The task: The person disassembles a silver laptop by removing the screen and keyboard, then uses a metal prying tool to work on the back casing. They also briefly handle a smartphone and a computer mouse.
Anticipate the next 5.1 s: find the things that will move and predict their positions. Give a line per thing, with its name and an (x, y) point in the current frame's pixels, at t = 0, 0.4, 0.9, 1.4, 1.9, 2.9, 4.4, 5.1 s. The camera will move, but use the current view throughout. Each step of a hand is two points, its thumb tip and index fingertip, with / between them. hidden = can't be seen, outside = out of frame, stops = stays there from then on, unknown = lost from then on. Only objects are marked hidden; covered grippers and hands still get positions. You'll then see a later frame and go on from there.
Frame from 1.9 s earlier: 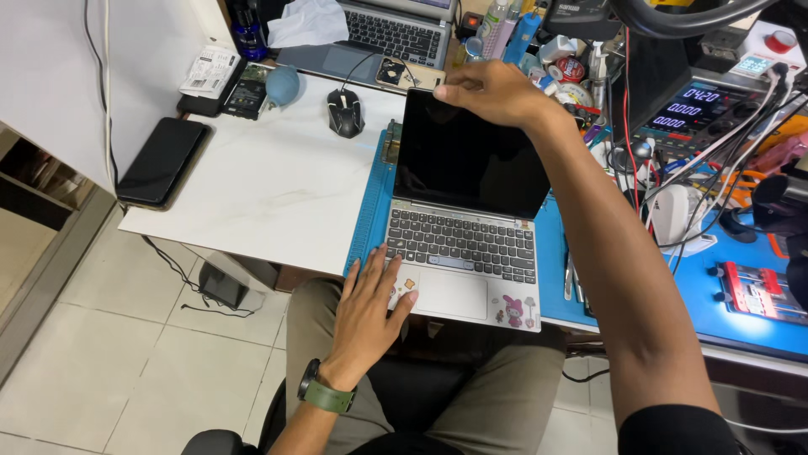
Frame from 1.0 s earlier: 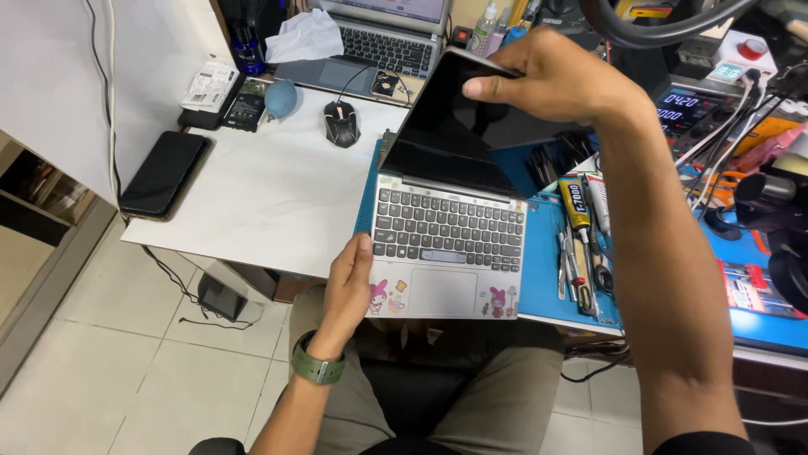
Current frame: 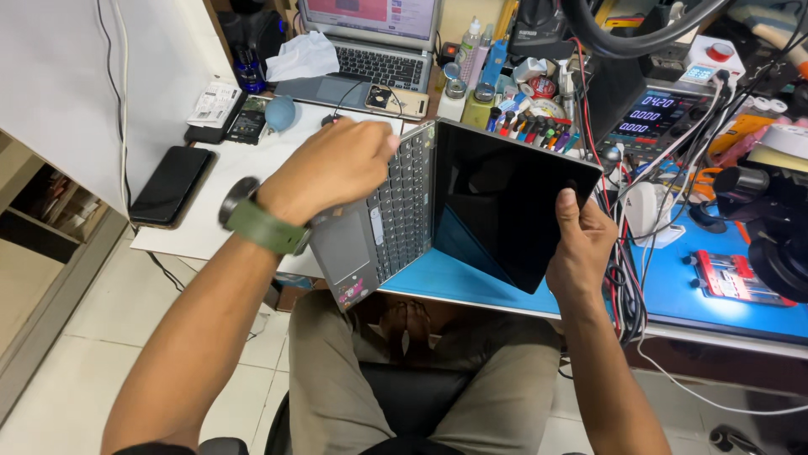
black detachable laptop screen: (508, 202) (518, 213) (512, 212) (516, 216) (543, 219) (585, 218) (287, 220) (285, 214)
silver laptop keyboard base: (376, 217) (385, 225) (383, 217) (375, 213) (352, 204) (441, 267) (447, 276) (447, 276)
left hand: (383, 146)/(390, 155) (443, 139)/(449, 158) (444, 125)/(421, 144) (432, 123)/(425, 145) (367, 113)/(369, 130) (378, 197)/(395, 204) (243, 282)/(241, 285) (237, 269)/(236, 280)
right hand: (567, 199)/(559, 222) (558, 218)/(562, 226) (536, 213)/(535, 213) (540, 219)/(539, 223) (606, 204)/(599, 197) (632, 195)/(615, 182) (318, 170)/(347, 184) (534, 221)/(526, 215)

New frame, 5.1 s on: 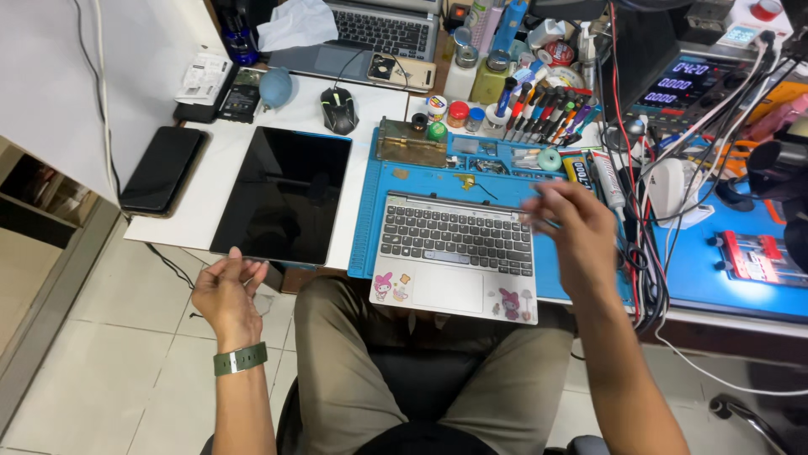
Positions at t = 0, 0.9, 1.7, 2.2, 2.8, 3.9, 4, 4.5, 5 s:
black detachable laptop screen: (283, 195) (292, 192) (292, 192) (292, 192) (292, 192) (276, 191) (268, 191) (258, 191) (257, 192)
silver laptop keyboard base: (456, 258) (481, 273) (482, 298) (468, 281) (462, 273) (469, 266) (469, 266) (467, 264) (488, 257)
left hand: (235, 256)/(235, 267) (373, 281)/(386, 257) (345, 318)/(348, 344) (368, 311)/(386, 290) (368, 308)/(374, 332) (334, 231)/(311, 206) (320, 226)/(303, 204) (321, 222)/(297, 197) (377, 250)/(389, 244)
right hand: (552, 200)/(542, 194) (569, 342)/(557, 339) (574, 349)/(619, 323) (475, 282)/(523, 235) (514, 271)/(509, 264) (564, 241)/(533, 244) (562, 244)/(534, 244) (561, 242)/(534, 242) (601, 246)/(566, 233)

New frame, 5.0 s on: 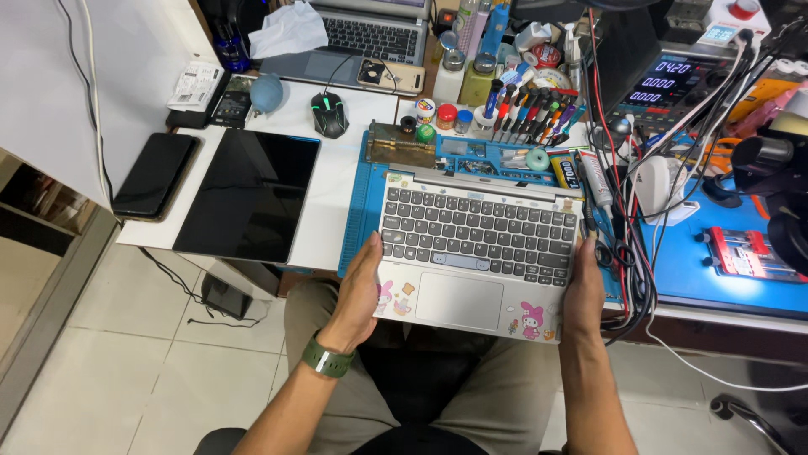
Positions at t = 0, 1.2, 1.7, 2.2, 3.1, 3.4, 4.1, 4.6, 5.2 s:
silver laptop keyboard base: (477, 257) (488, 241) (488, 225) (416, 236) (451, 258) stops
small gold flex cable with black wire: (456, 182) (456, 182) (456, 182) (456, 182) (456, 182) (456, 182) (456, 184) (455, 182) (455, 165)
left hand: (366, 251)/(379, 245) (380, 254)/(380, 284) (369, 235)/(389, 221) (378, 258)/(401, 235) (406, 231)/(372, 251) (410, 224)/(375, 238) (457, 194)/(455, 181) (455, 194)/(454, 180) (453, 184)/(452, 160)
right hand: (587, 243)/(553, 232) (488, 307)/(474, 304) (490, 301)/(500, 308) (455, 282)/(453, 256) (491, 306)/(467, 291) (480, 318)/(466, 283) (474, 196)/(472, 193) (470, 193)/(467, 190) (469, 178)/(467, 174)

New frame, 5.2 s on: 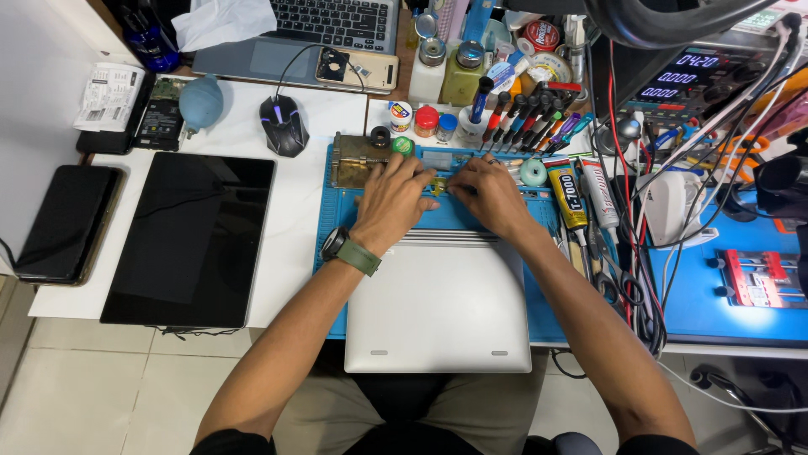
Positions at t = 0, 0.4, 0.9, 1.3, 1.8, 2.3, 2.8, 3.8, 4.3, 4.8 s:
slim metal prying tool: hidden hidden hidden hidden hidden hidden (582, 250) (397, 253) (395, 254) (403, 263)
left hand: (436, 211)/(434, 182) (433, 209)/(431, 180) (366, 317)/(349, 282) (393, 376)/(361, 319) (391, 379)/(358, 324) (395, 377)/(360, 324) (396, 375)/(362, 323) (385, 273)/(335, 218) (379, 263)/(329, 211) (378, 264)/(336, 214)
right hand: (454, 198)/(451, 194) (454, 196)/(450, 192) (528, 285)/(521, 276) (493, 354)/(507, 315) (498, 353)/(511, 314) (564, 289)/(578, 277) (570, 282)/(587, 284) (401, 260)/(409, 267) stops

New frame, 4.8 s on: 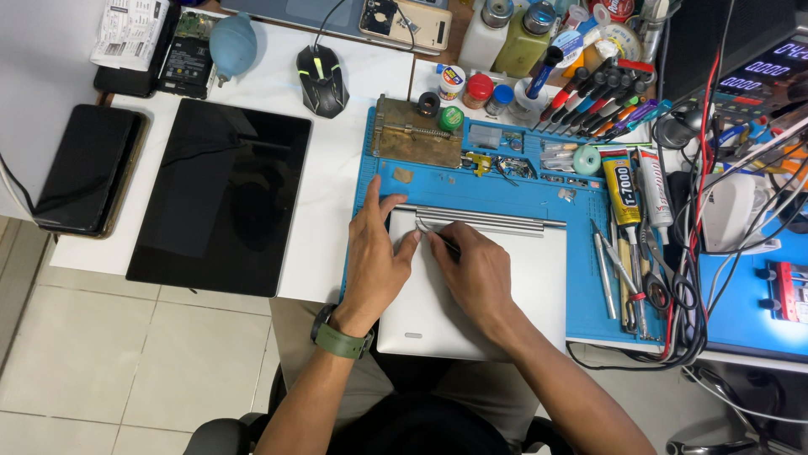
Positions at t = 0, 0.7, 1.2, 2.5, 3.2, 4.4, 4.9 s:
silver laptop keyboard base: (472, 283) (472, 283) (472, 283) (474, 287) (436, 288) stops
slim metal prying tool: (439, 241) (595, 283) (606, 308) stops
prying blade with tan and black handle: hidden hidden (632, 276) (602, 363) (591, 273) (596, 239) (595, 232)
left hand: (417, 241)/(378, 184) (418, 243)/(394, 192) (416, 242)/(400, 198) (395, 352)/(378, 329) (354, 353)/(342, 334) (492, 251)/(495, 225) (492, 251)/(495, 225)
right hand: (434, 241)/(445, 246) (577, 279)/(583, 280) (633, 270)/(635, 268) (591, 353)/(576, 347) (577, 274)/(561, 244) (528, 250)/(519, 250) (527, 248)/(527, 251)

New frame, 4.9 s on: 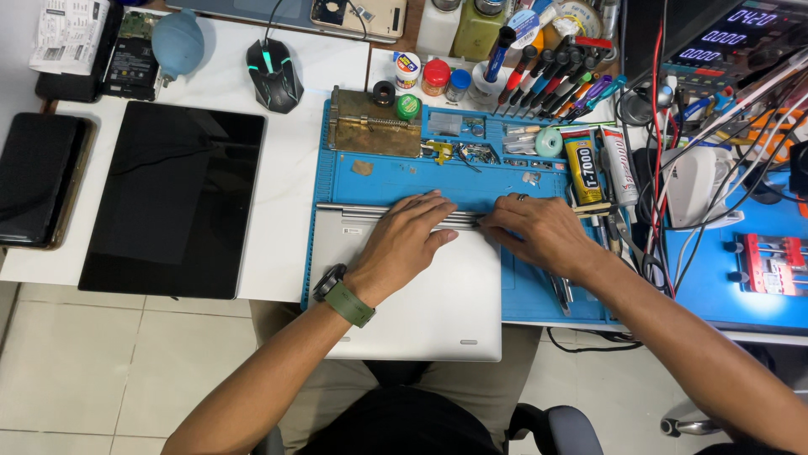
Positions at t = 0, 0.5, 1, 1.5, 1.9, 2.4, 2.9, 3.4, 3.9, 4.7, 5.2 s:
prying blade with tan and black handle: (555, 214) (548, 207) (558, 211) (557, 214) (563, 241) (562, 256) (560, 250) (551, 255) (553, 258) (555, 308) (554, 313)
left hand: (454, 239)/(457, 212) (455, 240)/(457, 213) (455, 239)/(458, 213) (456, 240)/(458, 213) (457, 240)/(459, 213) (457, 240)/(460, 214) (458, 240)/(459, 215) (458, 240)/(466, 223) (474, 241)/(473, 239) (465, 228)/(469, 236) (467, 229)/(463, 222)
right hand: (490, 234)/(490, 237) (489, 230)/(482, 230) (492, 232)/(492, 235) (493, 232)/(489, 232) (494, 236)/(492, 241) (494, 243)/(494, 242) (494, 233)/(489, 237) (487, 233)/(487, 238) (484, 236)/(486, 237) (486, 282)/(483, 278) (486, 284)/(485, 285)

